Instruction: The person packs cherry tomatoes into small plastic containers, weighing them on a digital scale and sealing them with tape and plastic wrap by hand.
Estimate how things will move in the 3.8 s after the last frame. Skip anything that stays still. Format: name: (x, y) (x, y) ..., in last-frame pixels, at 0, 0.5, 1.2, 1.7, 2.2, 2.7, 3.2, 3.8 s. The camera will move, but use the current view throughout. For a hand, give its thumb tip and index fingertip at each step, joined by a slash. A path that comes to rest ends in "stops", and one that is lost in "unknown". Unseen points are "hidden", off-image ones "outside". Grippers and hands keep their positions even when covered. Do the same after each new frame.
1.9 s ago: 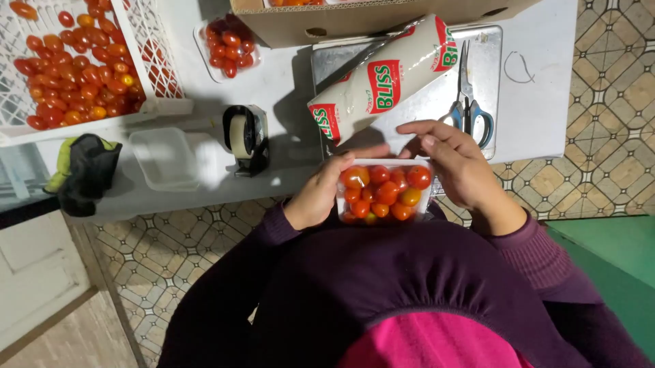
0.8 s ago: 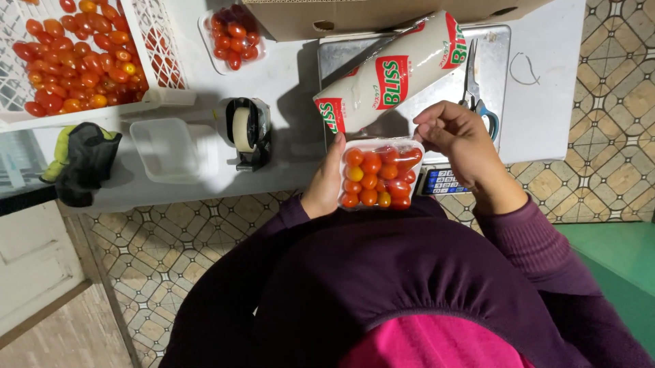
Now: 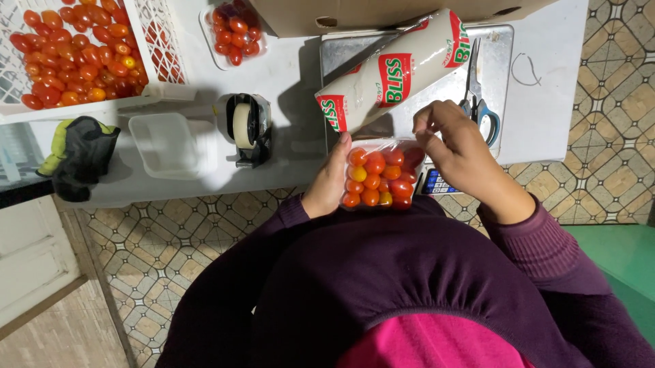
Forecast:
film-wrapped white tray of cherry tomatoes: (381, 176) (379, 182) (381, 183) (380, 185) (373, 185) (379, 162) (367, 132) (364, 133)
left hand: (373, 131)/(400, 137) (383, 144)/(389, 140) (384, 127)/(382, 129) (374, 139)/(374, 141) (370, 157)/(377, 151) (360, 121)/(375, 135) (315, 117)/(350, 110) (309, 126)/(346, 115)
right hand: (422, 134)/(418, 135) (414, 124)/(407, 124) (422, 106)/(419, 114) (397, 132)/(385, 128) (407, 141)/(377, 151) (373, 97)/(362, 98) (414, 123)/(414, 113) (419, 135)/(416, 132)

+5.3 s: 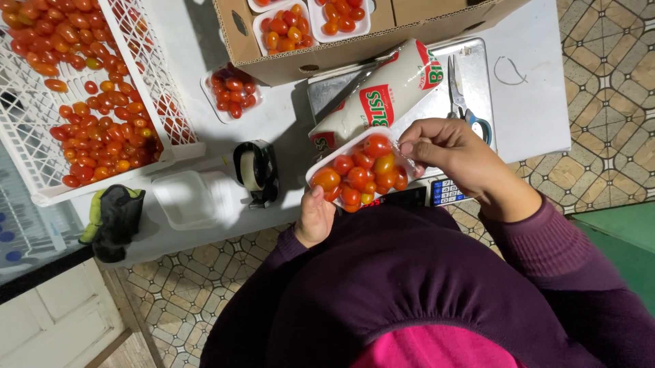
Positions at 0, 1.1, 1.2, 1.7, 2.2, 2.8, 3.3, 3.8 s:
film-wrapped white tray of cherry tomatoes: (359, 171) (356, 174) (359, 175) (364, 167) (359, 166) (342, 174) (149, 64) (193, 26)
left hand: (321, 186)/(337, 164) (322, 168)/(334, 157) (323, 163)/(337, 153) (332, 151)/(342, 150) (320, 152)/(286, 126) (308, 166)/(314, 153) (135, 59)/(139, 54) (177, 17)/(161, 17)
right hand: (403, 149)/(399, 153) (398, 114)/(393, 126) (389, 125)/(384, 130) (382, 146)/(351, 140) (400, 125)/(374, 128) (368, 136)/(357, 133) (435, 141)/(422, 129) (565, 20)/(563, 8)

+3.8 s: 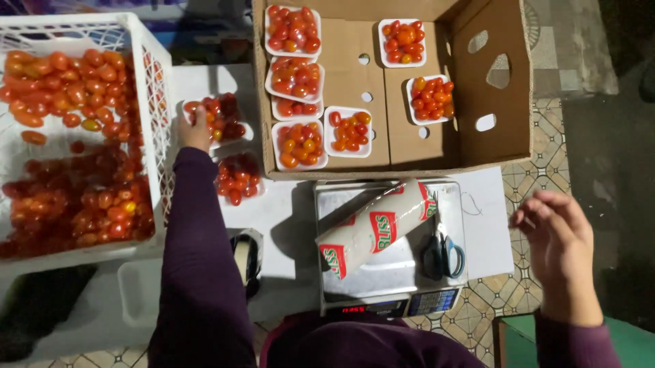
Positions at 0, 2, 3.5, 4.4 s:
Bliss plastic wrap roll: (377, 228) (268, 252) (277, 245) (277, 245)
open white tray of cherry tomatoes: (431, 99) hidden (471, 185) (400, 232)
round orange cherry tomato: hidden hidden (487, 186) (405, 233)
left hand: (198, 106)/(181, 100) (303, 252)/(271, 241) (296, 299)/(274, 288) (291, 301)/(278, 291)

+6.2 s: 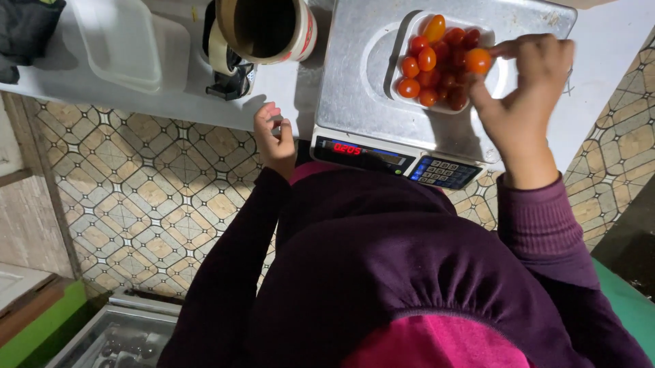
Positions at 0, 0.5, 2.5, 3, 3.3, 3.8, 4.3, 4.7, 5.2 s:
round orange cherry tomato: (478, 61) (525, 55) hidden hidden hidden hidden hidden hidden hidden
oval orange-red cherry tomato: hidden hidden hidden hidden hidden (532, 71) (452, 75) stops
left hand: (283, 123)/(273, 105) (285, 119)/(275, 102) (262, 122)/(247, 107) (264, 137)/(257, 129) (261, 150)/(251, 139) (331, 118)/(338, 114) (376, 120)/(386, 114) (356, 118)/(365, 114) (344, 122)/(354, 120)
right hand: (471, 72)/(494, 60) (521, 72)/(541, 54) unknown

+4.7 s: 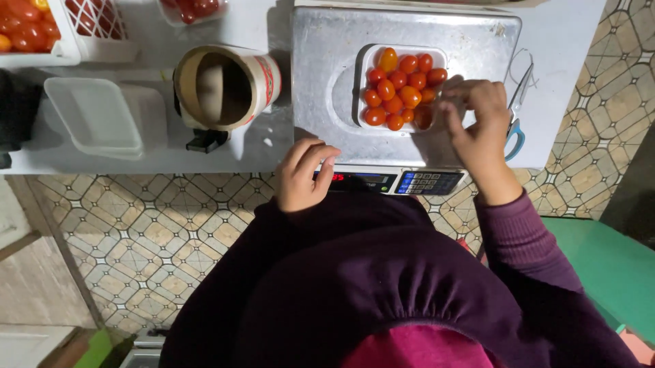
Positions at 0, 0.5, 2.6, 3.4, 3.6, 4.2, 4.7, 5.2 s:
red cherry tomato: hidden hidden outside (406, 65) stops
left hand: (329, 156)/(338, 151) (319, 161)/(329, 157) (258, 178)/(265, 171) (282, 167)/(291, 161) (285, 167)/(294, 161) (292, 169)/(301, 163) (298, 168)/(307, 161) (300, 164)/(310, 158)
right hand: (442, 99)/(447, 97) (418, 60)/(400, 46) (488, 16)/outside (472, 61)/(469, 55) (454, 59)/(445, 54) (427, 99)/(418, 79) (437, 103)/(441, 97) (486, 86)/(482, 76)

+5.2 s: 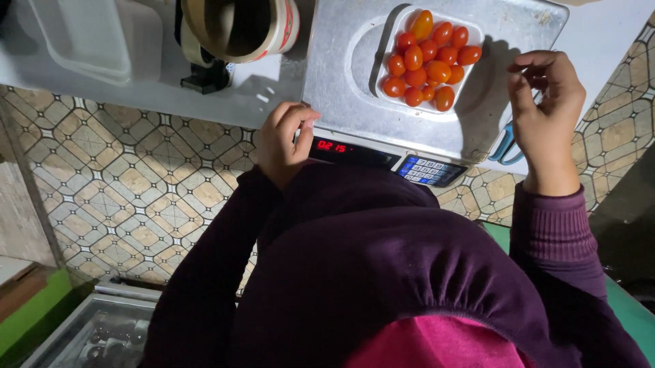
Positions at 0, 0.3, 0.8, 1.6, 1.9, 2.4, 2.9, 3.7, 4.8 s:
Bliss plastic wrap roll: (242, 18) (242, 18) (242, 18) (242, 18) (242, 18) (242, 18) (242, 18) (240, 7) (303, 136)
left hand: (306, 123)/(318, 118) (305, 126)/(317, 118) (310, 124)/(323, 120) (312, 127)/(326, 123) (379, 129)/(373, 114) (407, 96)/(403, 90) (401, 90)/(396, 67) (255, 38)/(243, 50) (186, 117)/(203, 109)
right hand: (518, 75)/(517, 62) (517, 74)/(514, 61) (504, 60)/(502, 27) (439, 92)/(453, 89) (423, 87)/(427, 78) (429, 98)/(442, 90) (436, 78)/(445, 61) (459, 124)/(466, 99) (434, 175)/(457, 146)

